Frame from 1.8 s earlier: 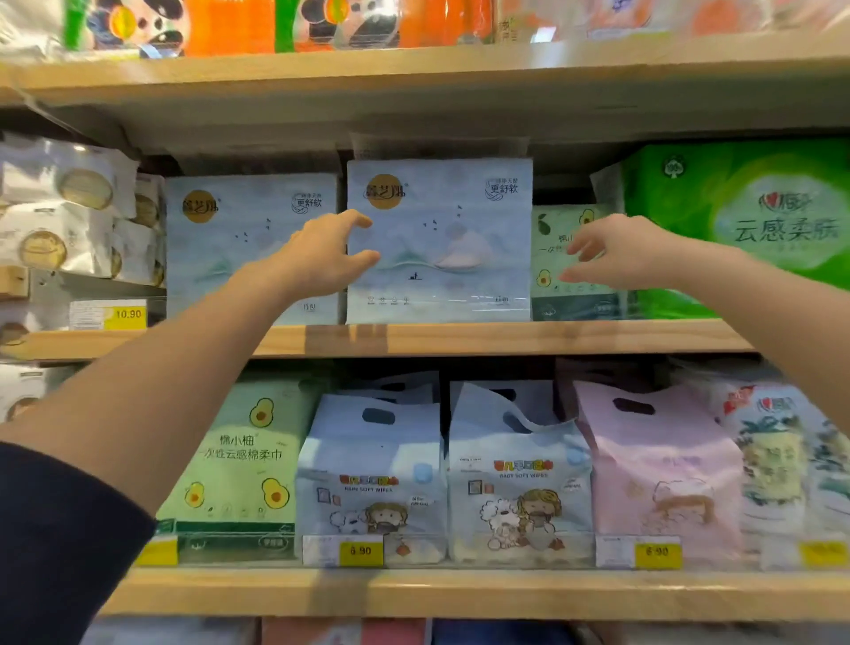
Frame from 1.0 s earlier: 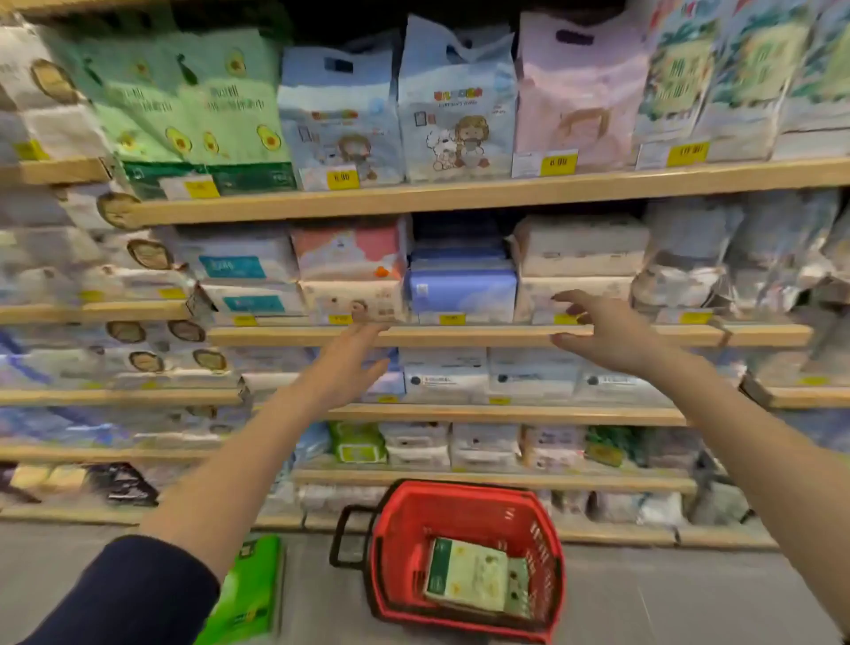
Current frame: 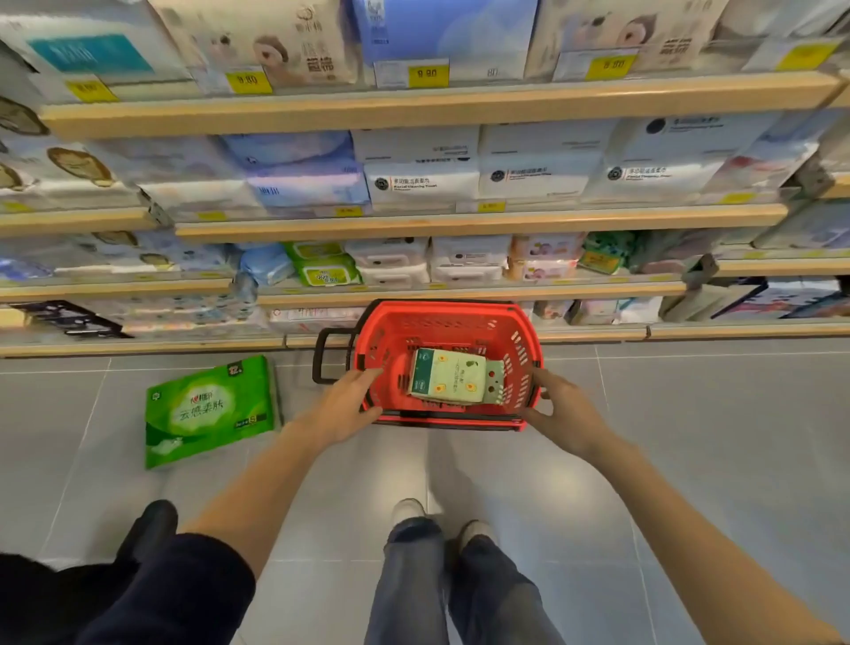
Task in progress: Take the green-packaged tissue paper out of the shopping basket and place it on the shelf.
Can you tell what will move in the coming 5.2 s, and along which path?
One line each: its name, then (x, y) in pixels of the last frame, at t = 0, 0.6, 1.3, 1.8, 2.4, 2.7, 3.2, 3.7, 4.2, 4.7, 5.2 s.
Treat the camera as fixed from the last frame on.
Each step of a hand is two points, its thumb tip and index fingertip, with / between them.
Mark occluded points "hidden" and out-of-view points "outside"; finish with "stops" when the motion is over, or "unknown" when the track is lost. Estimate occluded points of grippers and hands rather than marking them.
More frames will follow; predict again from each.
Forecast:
light green avocado-print tissue pack: (456, 376) (456, 376) (456, 376) (458, 376) (452, 370) (459, 363) (481, 330) (563, 260) outside hidden hidden
left hand: (381, 405)/(382, 363) (398, 341)/(411, 317) (426, 364)/(447, 353) (429, 373)/(461, 356) (431, 364)/(464, 349) (430, 356)/(467, 339) (433, 339)/(476, 300) (488, 305)/(534, 214) (690, 233)/outside unknown
right hand: (518, 411)/(522, 368) (435, 371)/(457, 357) (435, 377)/(466, 384) (425, 372)/(464, 385) (421, 370)/(462, 381) (421, 364)/(468, 374) (430, 347)/(496, 344) (492, 316)/(599, 274) (726, 239)/outside unknown

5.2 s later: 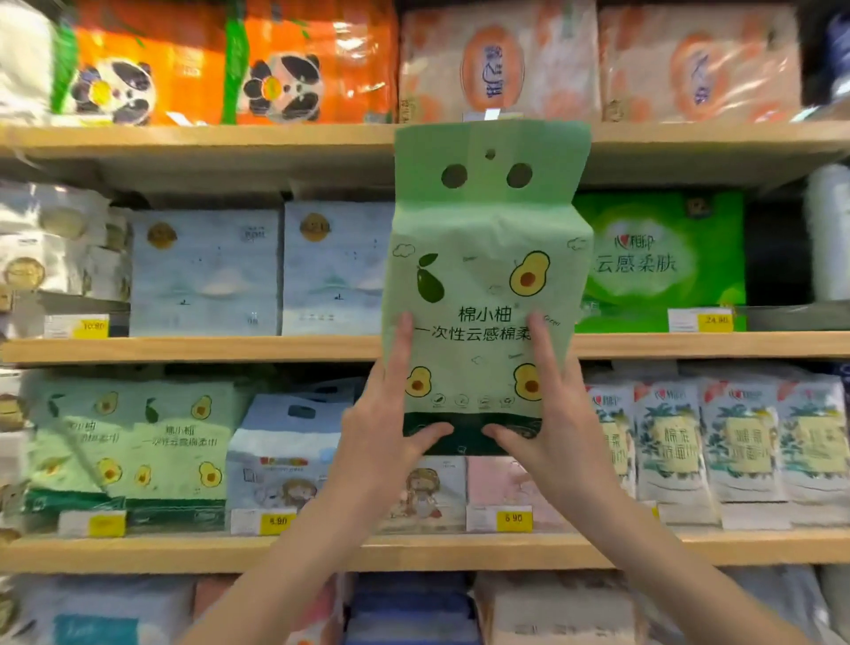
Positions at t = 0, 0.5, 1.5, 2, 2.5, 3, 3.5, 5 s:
light green avocado-print tissue pack: (485, 293) (459, 163) (500, 238) (489, 255) (485, 261) (481, 263) (480, 264) hidden
left hand: (458, 424)/(411, 313) (440, 282)/(387, 182) (482, 306)/(465, 215) (474, 310)/(456, 229) (475, 312)/(457, 234) (469, 315)/(452, 240) (460, 292)/(445, 261) unknown
right hand: (487, 423)/(538, 313) (467, 282)/(499, 174) (506, 304)/(527, 219) (504, 311)/(510, 232) (497, 316)/(503, 239) (500, 312)/(501, 242) (500, 294)/(511, 263) unknown

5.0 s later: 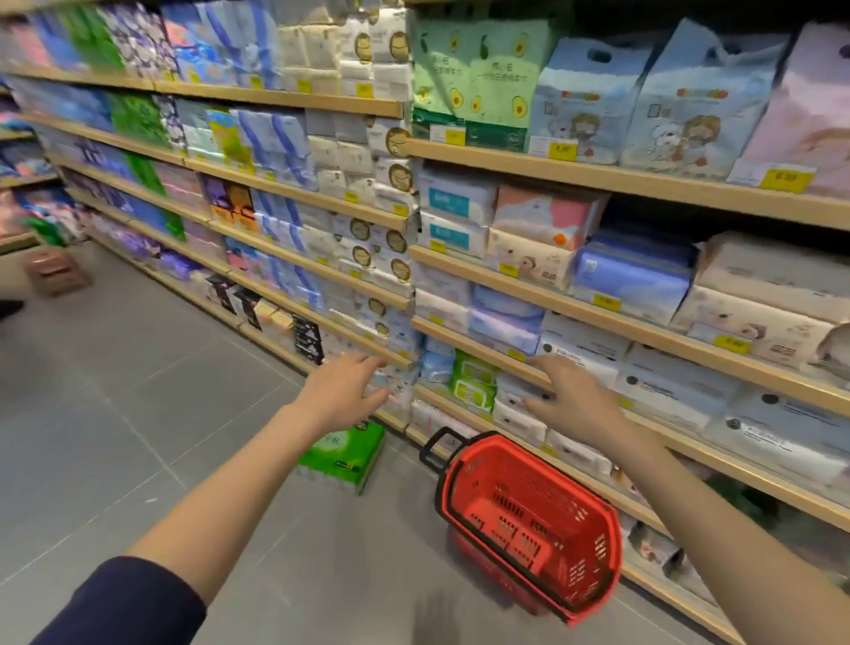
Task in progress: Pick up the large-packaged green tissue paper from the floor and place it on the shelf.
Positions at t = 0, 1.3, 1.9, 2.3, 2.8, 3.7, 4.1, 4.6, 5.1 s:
large bright green tissue pack: (343, 450) (343, 450) (343, 450) (343, 450) (343, 450) (328, 457) (327, 446) (333, 369) (328, 288)
left hand: (393, 383)/(387, 354) (98, 367)/(98, 353) (192, 307)/(199, 297) (226, 305)/(238, 299) (267, 364)/(281, 355) (296, 439)/(303, 414) (291, 429)/(305, 401) (290, 348)/(305, 316) (273, 266)/(292, 227)
right hand: (522, 395)/(526, 355) (201, 344)/(202, 321) (261, 312)/(275, 296) (277, 322)/(299, 315) (323, 382)/(340, 374) (339, 452)/(365, 437) (341, 450)/(361, 425) (338, 377)/(364, 350) (307, 298)/(325, 255)

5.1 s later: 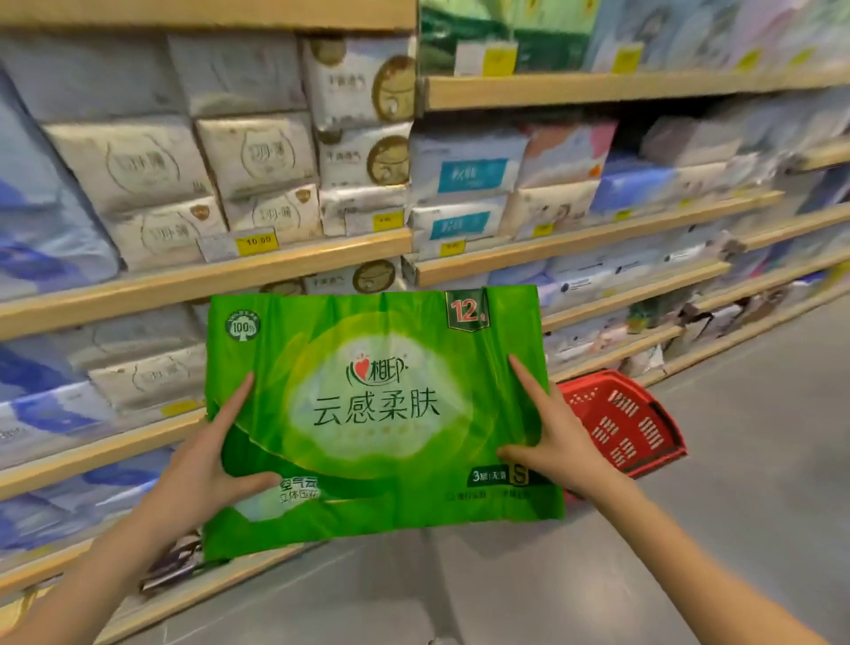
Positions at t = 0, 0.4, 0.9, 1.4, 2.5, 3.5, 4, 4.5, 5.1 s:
large bright green tissue pack: (381, 418) (588, 347) outside outside outside outside outside outside outside
left hand: (283, 483)/(256, 372) (452, 379)/(454, 234) outside outside outside outside outside outside outside
right hand: (495, 447)/(512, 349) (742, 449)/outside outside outside outside outside outside outside outside

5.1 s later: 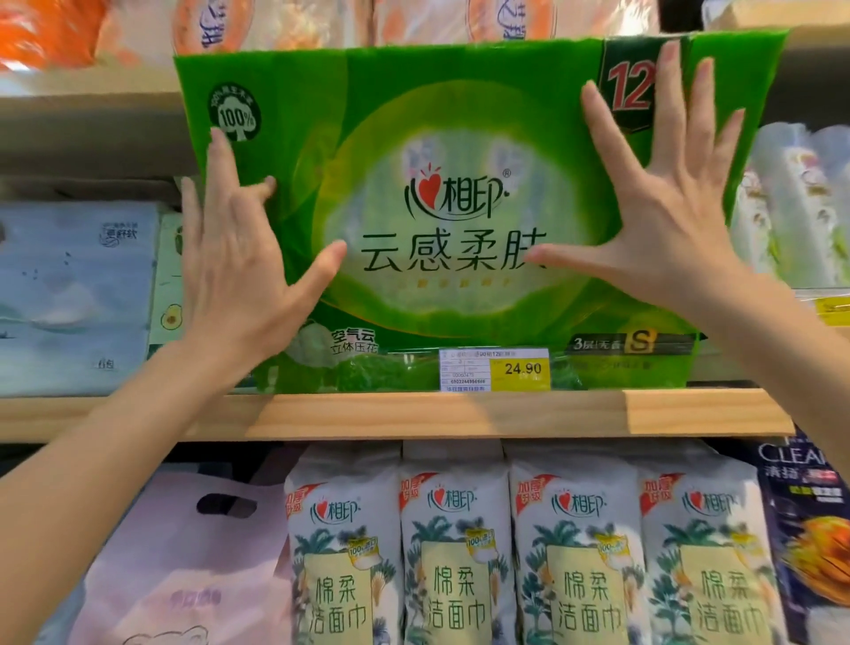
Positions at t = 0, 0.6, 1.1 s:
large bright green tissue pack: (471, 219) (471, 226) (471, 264)
left hand: (346, 236)/(263, 162) (419, 200)/(364, 84) (427, 236)/(401, 161)
right hand: (522, 252)/(586, 90) (505, 253)/(557, 93) (497, 276)/(517, 179)

